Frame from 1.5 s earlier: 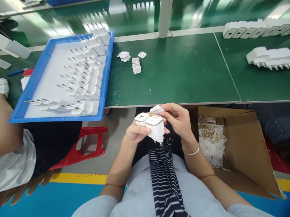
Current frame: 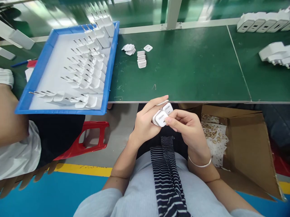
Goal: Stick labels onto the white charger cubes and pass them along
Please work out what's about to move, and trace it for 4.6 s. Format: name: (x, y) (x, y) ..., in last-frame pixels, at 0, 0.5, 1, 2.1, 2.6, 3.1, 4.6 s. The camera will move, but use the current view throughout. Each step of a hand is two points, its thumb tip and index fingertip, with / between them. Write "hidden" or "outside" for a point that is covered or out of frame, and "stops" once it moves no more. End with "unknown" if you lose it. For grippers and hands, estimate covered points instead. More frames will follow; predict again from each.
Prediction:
pair of white chargers: (162, 115) (163, 116) (162, 114) hidden (54, 79) stops
pair of white chargers: hidden hidden hidden hidden outside (270, 46) (145, 100)
right hand: (164, 119)/(171, 128) (163, 119)/(174, 130) (160, 120)/(171, 130) (157, 120)/(158, 127) (185, 99)/(184, 107) (265, 40)/(289, 36) (166, 97)/(166, 96)

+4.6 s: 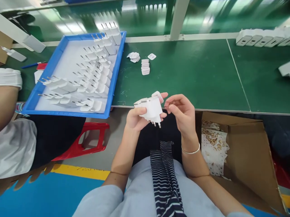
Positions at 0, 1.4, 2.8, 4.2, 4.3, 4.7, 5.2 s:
pair of white chargers: (150, 110) (169, 110) (166, 110) (169, 108) stops
white Fibaks label: hidden hidden (164, 99) (167, 114) (167, 114) (165, 115) (164, 114)
left hand: (151, 111)/(163, 101) (175, 111)/(179, 100) (176, 123)/(176, 104) (171, 108)/(176, 96) (170, 109)/(174, 96) stops
right hand: (168, 105)/(169, 103) (179, 106)/(181, 117) (187, 105)/(179, 119) (173, 117)/(172, 123) (171, 116)/(171, 123) (170, 116)/(170, 124) (168, 115)/(170, 123)

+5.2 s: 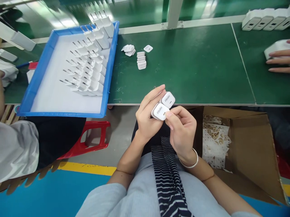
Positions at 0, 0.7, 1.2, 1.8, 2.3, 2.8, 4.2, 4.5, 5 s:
pair of white chargers: (164, 106) (162, 104) (161, 109) (107, 106) (75, 104) stops
pair of white chargers: hidden hidden hidden hidden outside (261, 36) (166, 111) (174, 123) (173, 120)
white Fibaks label: hidden hidden hidden hidden hidden hidden (164, 96) (171, 113) (189, 108)
left hand: (167, 106)/(170, 92) (167, 104)/(170, 91) (164, 108)/(170, 96) (78, 107)/(88, 110) unknown
right hand: (165, 112)/(168, 121) (162, 112)/(168, 122) (152, 118)/(166, 132) (141, 127)/(145, 135) (162, 123)/(158, 120) (247, 32)/(271, 32) unknown

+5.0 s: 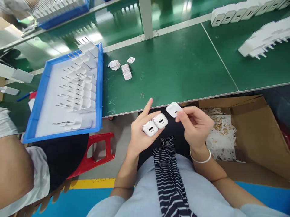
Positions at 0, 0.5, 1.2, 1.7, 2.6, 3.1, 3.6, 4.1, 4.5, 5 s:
pair of white chargers: (155, 125) (156, 126) (157, 128) (158, 128) (163, 126) (158, 125) (122, 123) (111, 130) (111, 127) (121, 130)
white Fibaks label: (174, 110) (162, 120) (166, 123) (167, 123) (165, 123) (162, 122) (130, 118) (124, 123) (127, 117) (135, 117)
white Fibaks label: (131, 60) (131, 60) (131, 60) (131, 60) (131, 60) (131, 60) (131, 60) (132, 62) (137, 76) (134, 130)
left hand: (165, 129)/(163, 115) (162, 124)/(162, 110) (164, 126)/(165, 113) (165, 126)/(165, 113) (165, 126)/(166, 113) (171, 129)/(166, 113) (139, 122)/(129, 110) (131, 127)/(123, 116) (135, 122)/(125, 111) (139, 124)/(133, 112)
right hand: (175, 114)/(173, 119) (167, 120)/(169, 129) (170, 123)/(172, 133) (173, 124)/(172, 132) (167, 122)/(176, 133) (168, 120)/(174, 133) (136, 102)/(143, 102) (131, 67)/(131, 62) (134, 80)/(134, 77) (137, 130)/(134, 125)

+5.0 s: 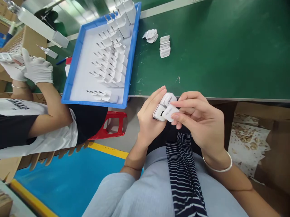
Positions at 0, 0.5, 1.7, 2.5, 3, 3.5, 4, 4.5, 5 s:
pair of white chargers: (164, 107) (166, 109) (169, 112) (161, 115) (107, 111) (93, 85) (81, 64) stops
white Fibaks label: (170, 99) (170, 100) (174, 106) (166, 110) hidden hidden hidden hidden hidden
white Fibaks label: (171, 113) (165, 115) (166, 117) (155, 120) hidden hidden hidden hidden hidden
left hand: (171, 108)/(170, 92) (175, 111)/(173, 94) (176, 112)/(178, 98) (172, 117)/(168, 99) (103, 118)/(97, 100) unknown
right hand: (171, 114)/(172, 107) (167, 116)/(166, 111) (166, 117)/(174, 101) (161, 119)/(165, 108) (161, 125)/(159, 106) (158, 126)/(156, 120) (150, 128)/(150, 124) (147, 128)/(146, 128) (144, 126)/(144, 125)

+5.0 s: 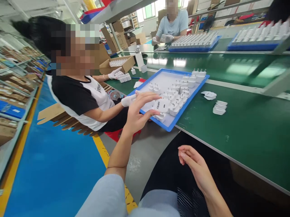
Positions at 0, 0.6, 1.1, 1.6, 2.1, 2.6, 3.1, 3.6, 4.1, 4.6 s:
single white Fibaks charger: (161, 105) (260, 152) (276, 158) (272, 150) (277, 155) (280, 160) (280, 160) outside outside outside
left hand: (162, 113)/(163, 99) (269, 154)/outside (282, 155)/outside (273, 169)/outside (281, 175)/outside outside outside (288, 181)/outside (278, 170)/outside (286, 173)/outside
right hand: (182, 152)/(179, 150) (242, 151)/(250, 142) (250, 156)/(265, 151) (256, 156)/(271, 157) (255, 158)/(269, 158) (253, 158)/(272, 156) (254, 159)/(265, 158) (261, 167)/(286, 172) (262, 165)/outside (267, 170)/outside

